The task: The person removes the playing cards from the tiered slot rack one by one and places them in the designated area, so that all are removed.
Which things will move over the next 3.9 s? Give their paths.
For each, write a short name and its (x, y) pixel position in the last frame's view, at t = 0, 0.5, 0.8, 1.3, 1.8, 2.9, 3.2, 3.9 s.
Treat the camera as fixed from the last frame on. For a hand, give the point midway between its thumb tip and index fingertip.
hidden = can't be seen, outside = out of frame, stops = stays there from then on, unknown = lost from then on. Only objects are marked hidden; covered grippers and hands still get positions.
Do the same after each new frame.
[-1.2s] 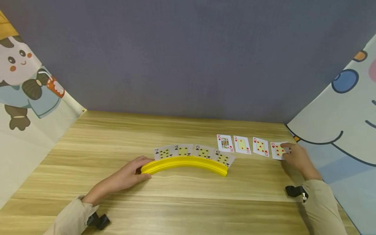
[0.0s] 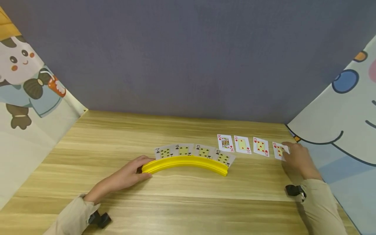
six of spades card: (224, 159) (224, 159) (224, 159) (224, 159) (223, 157) (232, 149) (234, 152) (235, 161)
right hand: (287, 148) (271, 138) (261, 137) (235, 152) (228, 162) (236, 150) (237, 150) (236, 159)

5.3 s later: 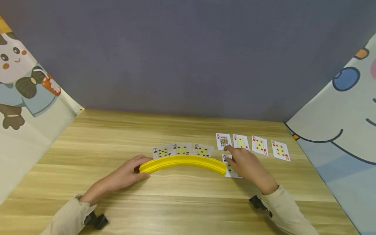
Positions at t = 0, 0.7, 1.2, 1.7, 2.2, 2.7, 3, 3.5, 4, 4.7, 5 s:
five of spades card: (202, 152) (202, 152) (202, 153) (207, 151) (210, 149) (218, 144) (224, 142) (238, 143) (250, 154) (253, 168) (252, 166)
right hand: (227, 156) (205, 152) (205, 153) (209, 150) (213, 147) (223, 141) (229, 144) (241, 147) (254, 154) (255, 166) (254, 166)

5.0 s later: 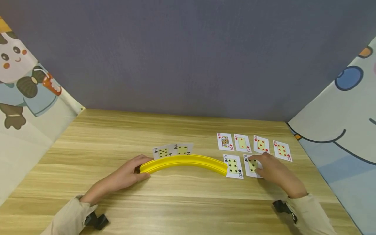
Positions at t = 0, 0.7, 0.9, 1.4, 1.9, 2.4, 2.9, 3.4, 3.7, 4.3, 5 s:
four of spades card: (183, 150) (183, 150) (183, 150) (183, 150) (183, 150) (183, 151) (185, 150) (189, 147) (192, 145) (195, 140) (213, 146)
right hand: (255, 167) (255, 164) (250, 159) (230, 160) (210, 152) (190, 148) (190, 149) (194, 141) (195, 142) (200, 140) (219, 146)

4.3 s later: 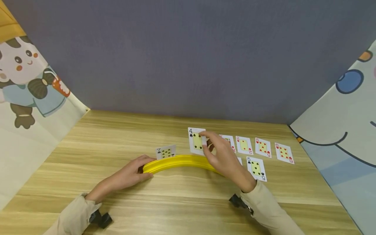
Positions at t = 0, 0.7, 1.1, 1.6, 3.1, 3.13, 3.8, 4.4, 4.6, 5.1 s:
four of spades card: (197, 141) (215, 147) (224, 149) (240, 154) (276, 168) (276, 168) (276, 170) stops
right hand: (202, 140) (221, 147) (230, 149) (246, 153) (279, 166) (279, 167) (278, 170) (278, 170) (278, 170) (269, 167)

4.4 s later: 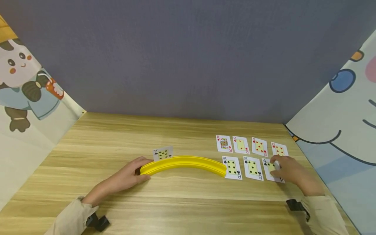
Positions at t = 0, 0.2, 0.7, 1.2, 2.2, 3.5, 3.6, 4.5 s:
seven of spades card: (163, 155) (163, 155) (163, 155) (163, 155) (163, 155) (173, 147) (176, 146) (211, 146)
right hand: (274, 169) (274, 169) (265, 166) (231, 163) (174, 162) (179, 147) (181, 145) (220, 149)

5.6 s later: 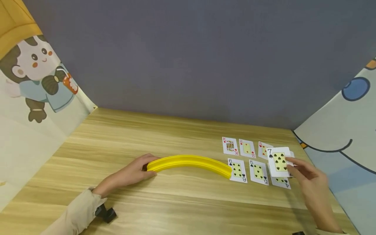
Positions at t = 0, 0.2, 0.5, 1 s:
seven of spades card: (280, 162) (288, 163) (300, 166) (304, 174)
right hand: (291, 162) (300, 164) (311, 168) (315, 176)

